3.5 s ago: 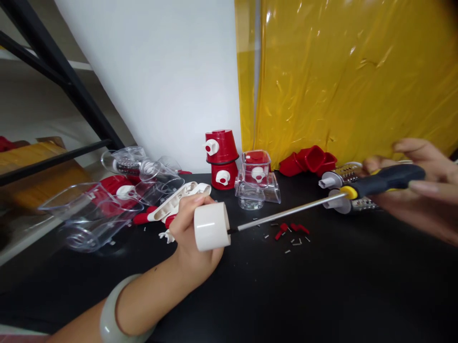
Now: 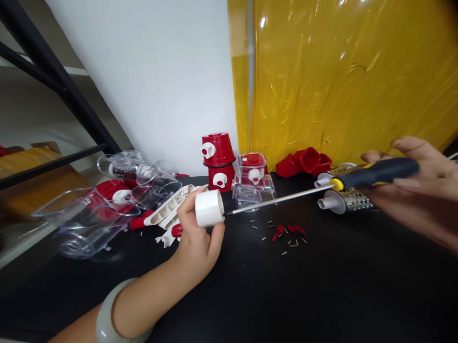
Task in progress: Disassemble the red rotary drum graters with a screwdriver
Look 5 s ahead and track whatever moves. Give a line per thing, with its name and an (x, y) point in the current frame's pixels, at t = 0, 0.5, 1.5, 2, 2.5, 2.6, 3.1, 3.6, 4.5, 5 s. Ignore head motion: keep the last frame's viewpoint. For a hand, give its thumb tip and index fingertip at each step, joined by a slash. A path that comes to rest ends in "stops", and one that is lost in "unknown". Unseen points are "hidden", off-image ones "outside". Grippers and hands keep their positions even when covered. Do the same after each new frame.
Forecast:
black and yellow screwdriver: (334, 190) (332, 185) (333, 190) (335, 190) (333, 186) (333, 188) (332, 189) (331, 189) (339, 186) (344, 186)

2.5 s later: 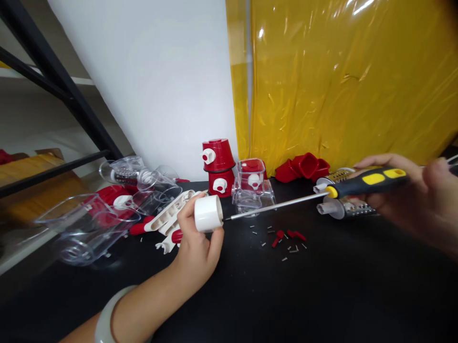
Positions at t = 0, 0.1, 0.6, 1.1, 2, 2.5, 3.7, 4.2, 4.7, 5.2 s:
black and yellow screwdriver: (329, 192) (329, 194) (328, 195) (327, 195) (335, 192) (340, 192) (335, 200) (336, 202) (344, 194) (351, 186)
white crank handle with red grip: (205, 215) (206, 215) (207, 217) (207, 217) (210, 216) (210, 217) (228, 226) (243, 236) (237, 226) (221, 215)
left hand: (215, 225)/(198, 196) (215, 224)/(199, 196) (215, 225)/(201, 197) (215, 224)/(203, 197) (216, 225)/(203, 195) (216, 225)/(204, 195) (240, 233)/(234, 206) (242, 241)/(251, 215) (237, 228)/(243, 211) (231, 222)/(224, 203)
right hand: (420, 159)/(362, 171) (399, 161)/(359, 179) (381, 163)/(356, 170) (378, 167)/(356, 168) (372, 177)/(370, 169) (374, 176)/(380, 167) (364, 180)/(370, 170) (363, 184)/(367, 172) (368, 176)/(374, 167) (385, 169)/(392, 161)

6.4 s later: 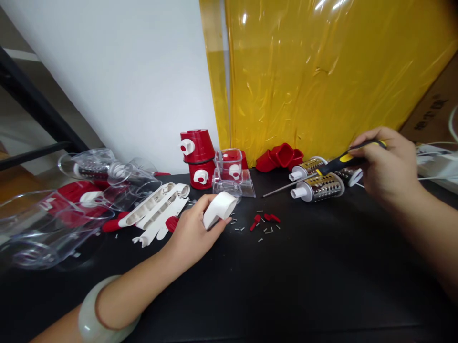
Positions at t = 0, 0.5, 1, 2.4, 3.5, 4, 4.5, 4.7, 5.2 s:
black and yellow screwdriver: (323, 171) (305, 172) (289, 201) (280, 202) stops
white crank handle with red grip: (216, 212) (192, 210) (200, 217) (201, 231) (133, 171) (122, 167) (157, 194) (172, 205) (180, 206)
flat white handle cover: hidden hidden hidden (223, 223) (185, 214) (153, 225) (149, 227) stops
small red latch: hidden hidden hidden hidden hidden hidden (174, 205) (184, 206) (192, 206)
left hand: (227, 217)/(221, 204) (186, 214)/(201, 199) (214, 234)/(203, 206) (211, 233)/(202, 212) (113, 162)/(103, 148) (112, 163)/(91, 144) unknown
right hand: (348, 152)/(353, 145) (316, 170)/(321, 164) (298, 214)/(295, 200) (218, 221)/(229, 232) (193, 234)/(191, 232) (140, 236)/(159, 228) (187, 215)/(188, 207) (189, 219)/(195, 210) (199, 213)/(203, 210)

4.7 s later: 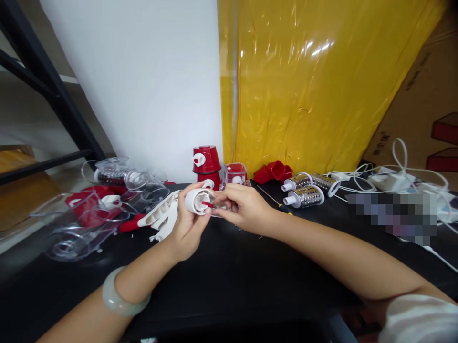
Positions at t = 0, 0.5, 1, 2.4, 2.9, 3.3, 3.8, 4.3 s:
white crank handle with red grip: (200, 202) (204, 203) (206, 204) (212, 203) (212, 202) (218, 202) stops
small red latch: (208, 204) (211, 205) (212, 204) (214, 202) (215, 202) (219, 199) (219, 195) (223, 191)
left hand: (207, 211)/(200, 186) (212, 214)/(205, 188) (219, 222)/(202, 188) (222, 216)/(200, 178) (222, 212)/(208, 179) (225, 212)/(223, 197) (227, 210)/(223, 201) (223, 202)/(223, 197)
right hand: (212, 213)/(215, 207) (217, 210)/(220, 208) (217, 208)/(220, 206) (221, 205)/(224, 204) (219, 208)/(218, 205) (219, 205)/(224, 203) (222, 200)/(225, 203) (228, 197)/(227, 199)

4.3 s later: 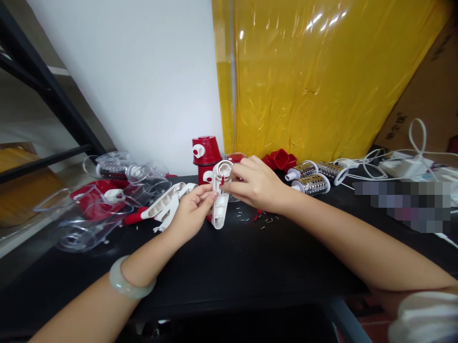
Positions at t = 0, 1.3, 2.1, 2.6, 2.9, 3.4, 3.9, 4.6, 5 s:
white crank handle with red grip: (220, 194) (222, 213) (222, 212) (221, 212) (220, 212) (220, 212) (220, 211) (224, 208) (223, 209)
small red latch: (222, 182) hidden hidden hidden hidden hidden hidden (231, 200) (230, 200)
left hand: (222, 193)/(223, 188) (234, 216)/(232, 208) (230, 215)/(228, 209) (230, 216)/(229, 210) (230, 215)/(229, 209) (231, 214)/(229, 208) (230, 216)/(229, 209) stops
right hand: (227, 188)/(227, 189) (230, 204)/(236, 206) (227, 203)/(236, 206) (227, 205)/(234, 206) (227, 203)/(233, 205) (228, 206)/(234, 206) (228, 206)/(233, 207) (250, 203)/(247, 207) (248, 202)/(245, 206)

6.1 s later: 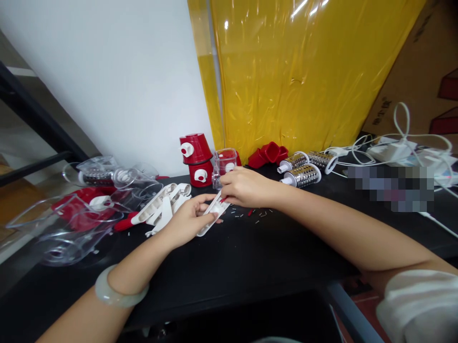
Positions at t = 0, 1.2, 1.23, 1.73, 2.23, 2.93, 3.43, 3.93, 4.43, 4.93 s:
white crank handle with red grip: (213, 211) (212, 211) (212, 211) (213, 213) (215, 216) (160, 178) (151, 193) (157, 195) (154, 196) (148, 201)
small red latch: hidden (221, 201) (222, 201) (223, 203) (225, 205) (217, 221) (221, 222) (223, 223) (224, 224) (228, 220)
left hand: (222, 215)/(219, 199) (221, 212)/(221, 200) (221, 212)/(220, 200) (223, 214)/(222, 202) (222, 216)/(222, 203) (167, 192)/(167, 175) (157, 198)/(153, 189) (159, 198)/(158, 188) (160, 194)/(155, 184) (227, 186)/(209, 155)
right hand: (223, 201)/(227, 199) (223, 199)/(228, 200) (222, 199)/(228, 200) (221, 205)/(226, 202) (226, 207)/(229, 203) (213, 212)/(214, 213) (224, 224)/(224, 227) (227, 221)/(226, 224) (224, 220)/(226, 220) (237, 160)/(235, 141)

